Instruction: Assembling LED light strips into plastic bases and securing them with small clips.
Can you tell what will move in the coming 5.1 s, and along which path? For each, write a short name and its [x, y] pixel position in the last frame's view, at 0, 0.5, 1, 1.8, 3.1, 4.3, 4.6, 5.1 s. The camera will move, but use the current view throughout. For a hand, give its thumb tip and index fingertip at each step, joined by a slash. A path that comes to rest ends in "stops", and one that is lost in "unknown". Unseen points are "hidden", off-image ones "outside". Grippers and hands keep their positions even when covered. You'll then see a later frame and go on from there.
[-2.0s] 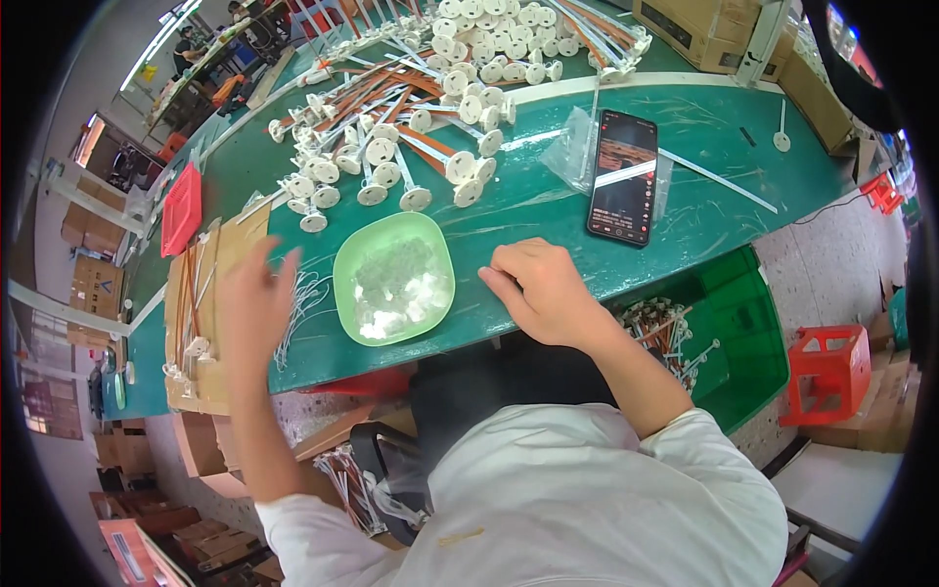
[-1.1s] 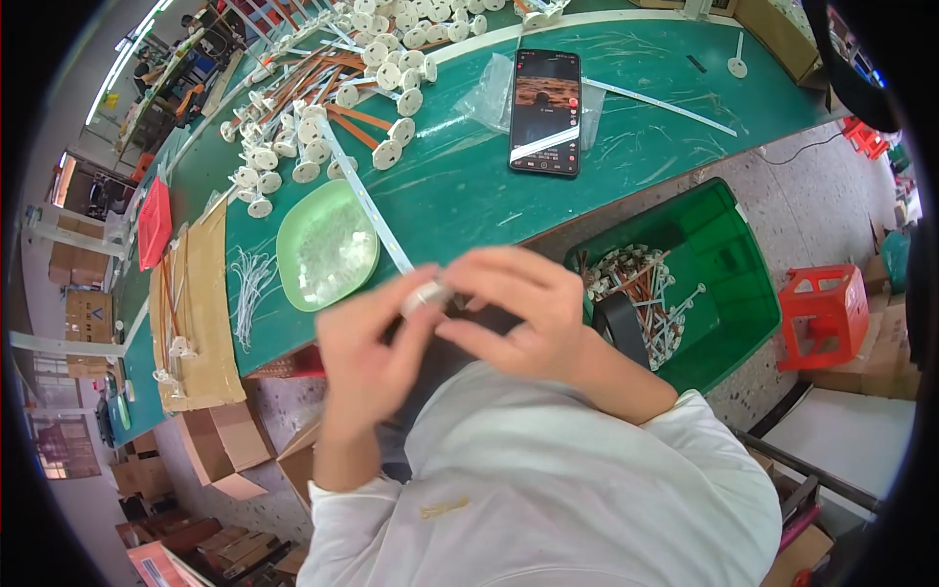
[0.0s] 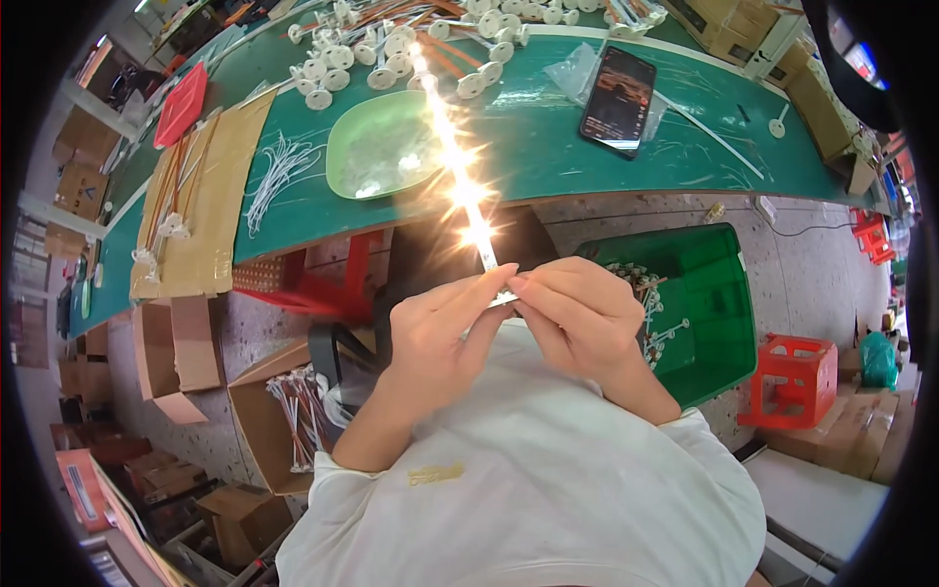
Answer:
LED strip with round white base: [459, 176] [472, 190] [452, 213] [446, 193] [315, 135] [369, 175] [312, 188] [318, 171]
small clear plastic clip: hidden hidden hidden hidden [409, 118] [422, 288] [429, 342] [448, 320]
left hand: [497, 304]/[511, 263] [479, 368]/[446, 249] [457, 329]/[491, 297] [467, 335]/[451, 272] [339, 254]/[363, 204] [321, 265]/[408, 216] [295, 293]/[360, 215] [317, 278]/[383, 203]
right hand: [529, 293]/[526, 281] [516, 316]/[519, 322] [507, 319]/[505, 318] [476, 299]/[470, 287] [418, 118]/[417, 116] [442, 350]/[420, 343] [464, 342]/[446, 338] [466, 322]/[463, 310]

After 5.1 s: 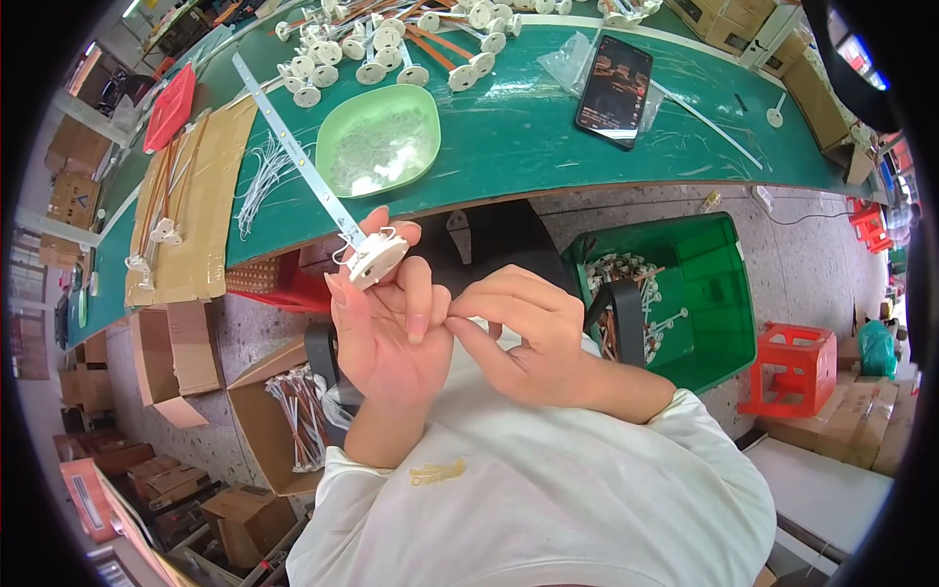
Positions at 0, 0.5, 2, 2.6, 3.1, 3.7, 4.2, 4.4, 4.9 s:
LED strip with round white base: [308, 170] [323, 235] [361, 237] [347, 238] [155, 171] [180, 166] [175, 177] stops
LED strip with round white base: hidden hidden hidden hidden hidden hidden [389, 29] [399, 29] [407, 19]
small clear plastic clip: [446, 320] [484, 277] [465, 277] hidden hidden hidden hidden hidden hidden
left hand: [310, 282]/[376, 201] [411, 311]/[411, 216] [437, 301]/[435, 234] [429, 302]/[421, 235] [186, 209]/[182, 209] [189, 201]/[173, 194] [394, 37]/[398, 22] [399, 42]/[410, 27] [411, 19]/[404, 15]
right hand: [464, 321]/[461, 310] [506, 273]/[512, 267] [495, 271]/[486, 265] [476, 274]/[472, 268] [492, 133]/[498, 119] [485, 150]/[495, 139] [491, 147]/[511, 148] [488, 154]/[507, 154] [484, 152]/[502, 152]

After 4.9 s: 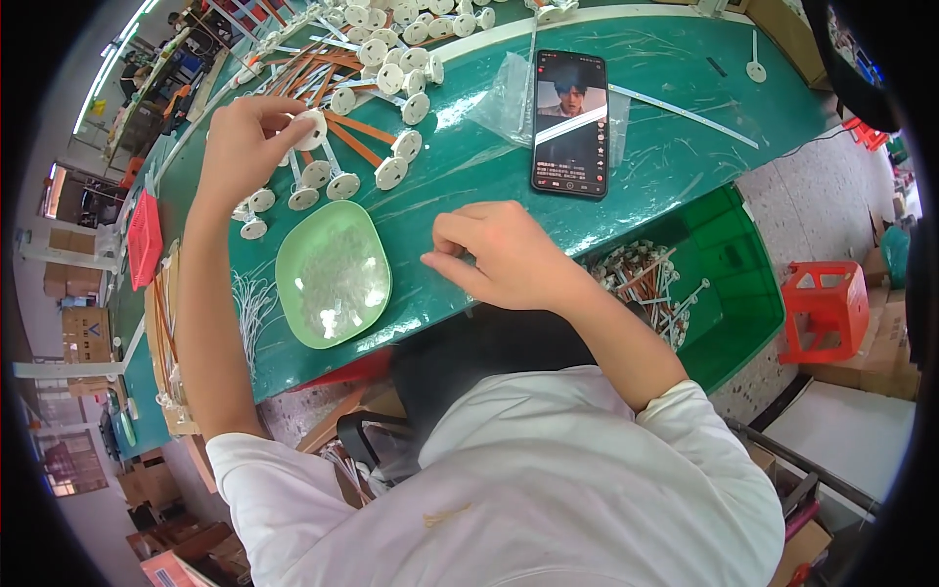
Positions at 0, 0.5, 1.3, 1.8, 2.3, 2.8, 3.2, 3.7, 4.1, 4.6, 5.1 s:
LED strip with round white base: [311, 120] [382, 274] [429, 310] [456, 310] [470, 304] [414, 311] [432, 257] [435, 254] [365, 272] [297, 323] [298, 340]
left hand: [314, 121]/[308, 114] [408, 378]/[388, 357] [495, 418]/[483, 422] [508, 425]/[496, 429] [501, 438]/[475, 392] [497, 444]/[499, 392] [494, 418]/[483, 373] [464, 417]/[449, 372] [462, 425]/[441, 382] [452, 413]/[431, 374] [430, 410]/[413, 374]
right hand: [439, 260]/[459, 252] [433, 395]/[443, 367] [525, 416]/[526, 422] [534, 428]/[533, 448] [535, 419]/[532, 435] [522, 428]/[521, 420] [513, 390]/[503, 377] [463, 390]/[457, 383] [457, 397]/[452, 393] [427, 383]/[427, 376] [359, 274]/[356, 272]

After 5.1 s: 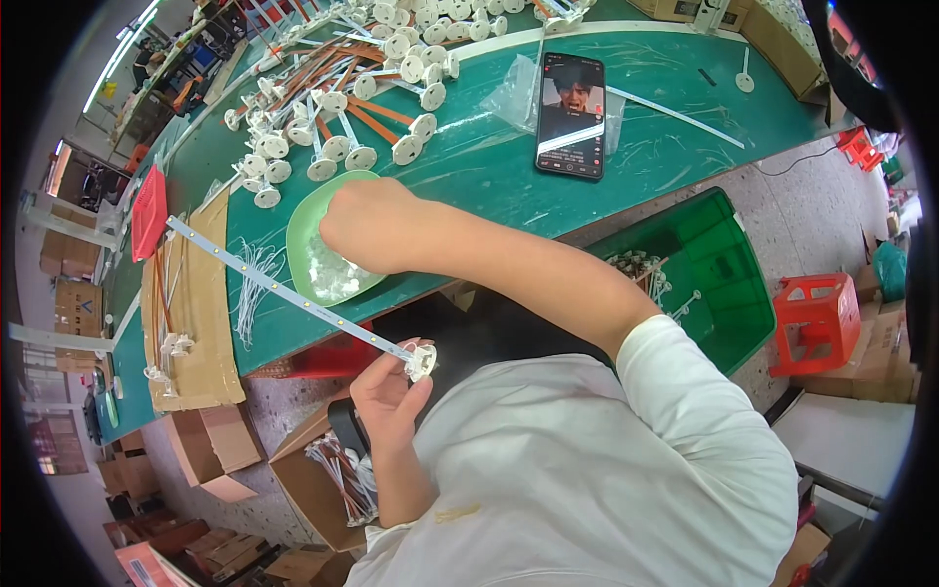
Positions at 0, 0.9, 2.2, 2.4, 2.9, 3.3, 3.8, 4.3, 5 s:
LED strip with round white base: [301, 301] [296, 310] [320, 319] [337, 307] [347, 316] [348, 320] [324, 347] [378, 407] [384, 404]
small clear plastic clip: hidden [360, 237] hidden hidden [459, 368] [456, 361] [456, 391] [495, 372] [485, 376]
left hand: [427, 381]/[413, 343] [428, 377]/[410, 340] [407, 405]/[404, 328] [438, 397]/[433, 323] [398, 397]/[411, 330] [399, 404]/[414, 341] [384, 461]/[402, 386] [482, 400]/[429, 335] [491, 399]/[452, 356]
right hand: [366, 244]/[364, 242] [377, 248]/[372, 242] [459, 395]/[451, 378] [469, 383]/[467, 370] [467, 367]/[465, 360] [465, 365]/[463, 358] [463, 386]/[464, 379] [515, 363]/[519, 360] [508, 369]/[505, 371]

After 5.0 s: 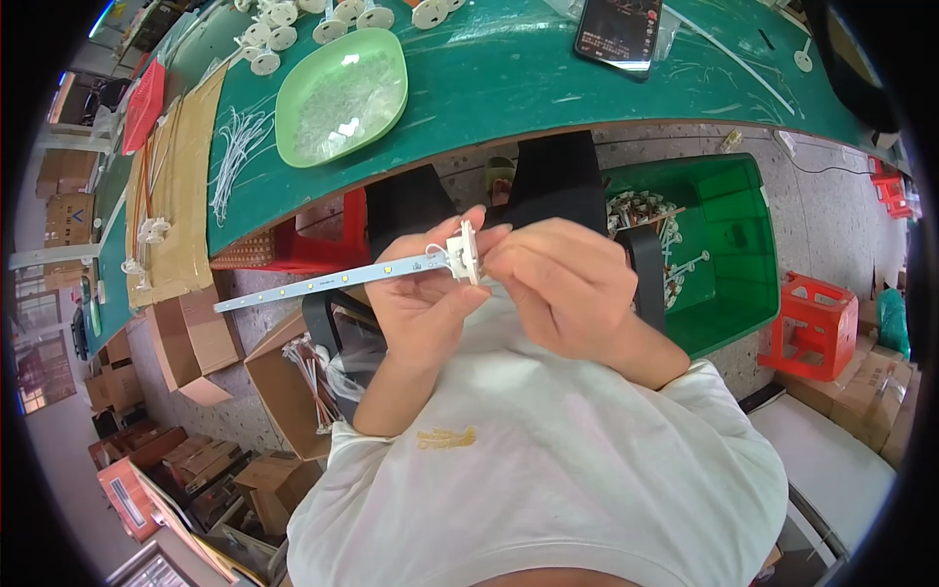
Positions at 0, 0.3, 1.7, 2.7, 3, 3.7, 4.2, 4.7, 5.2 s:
LED strip with round white base: [349, 277] [340, 276] [165, 169] hidden hidden [163, 178] stops
LED strip with round white base: hidden hidden hidden outside outside [418, 141] [324, 194] [403, 167] [470, 158]
left hand: [483, 297]/[445, 234] [480, 294]/[448, 235] [180, 219]/[163, 222] outside [228, 30]/[201, 18] [486, 307]/[439, 224] [498, 342]/[486, 248] [498, 330]/[496, 239] [514, 313]/[509, 231]
right hand: [510, 260]/[507, 258] [497, 263]/[498, 257] [562, 150]/[554, 132] [533, 134]/[544, 116] [517, 167]/[526, 148] [473, 289]/[472, 265] [509, 300]/[520, 294] [526, 290]/[529, 291] [541, 280]/[532, 249]

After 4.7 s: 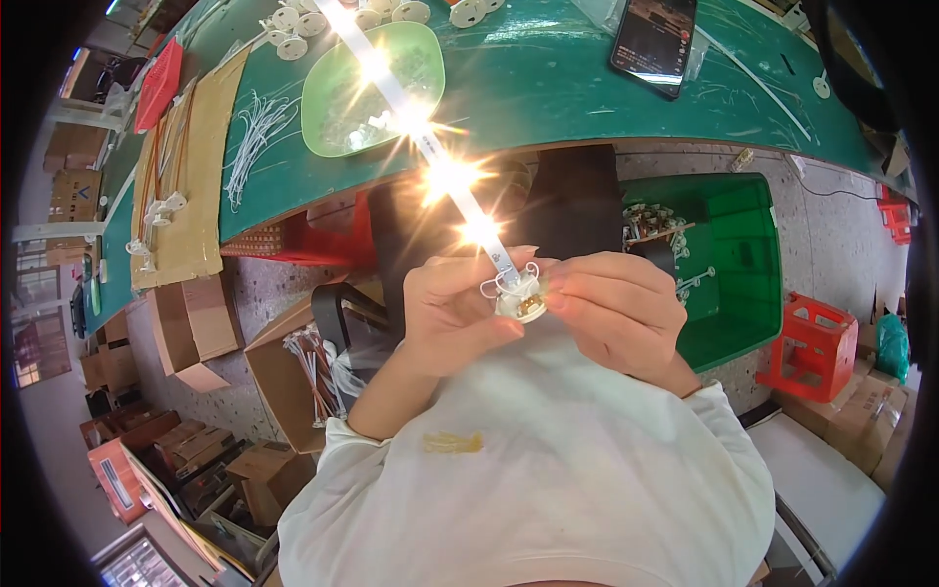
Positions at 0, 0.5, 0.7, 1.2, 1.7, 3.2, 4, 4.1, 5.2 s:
LED strip with round white base: [440, 161] [507, 159] [548, 161] [561, 151] [517, 138] [516, 157] [525, 181] [504, 179] [483, 140]
left hand: [526, 334]/[530, 242] [537, 317]/[539, 235] [536, 317]/[532, 219] [530, 324]/[525, 219] [530, 311]/[520, 222] [510, 322]/[505, 241] [507, 323]/[503, 238] [502, 322]/[498, 233] [502, 313]/[511, 253]
right hand: [554, 296]/[561, 297] [568, 286]/[564, 255] [559, 287]/[553, 263] [550, 297]/[544, 273] [545, 279]/[540, 258] [526, 302]/[518, 280] [531, 288]/[529, 283] [543, 275]/[542, 272] [530, 288]/[528, 274]

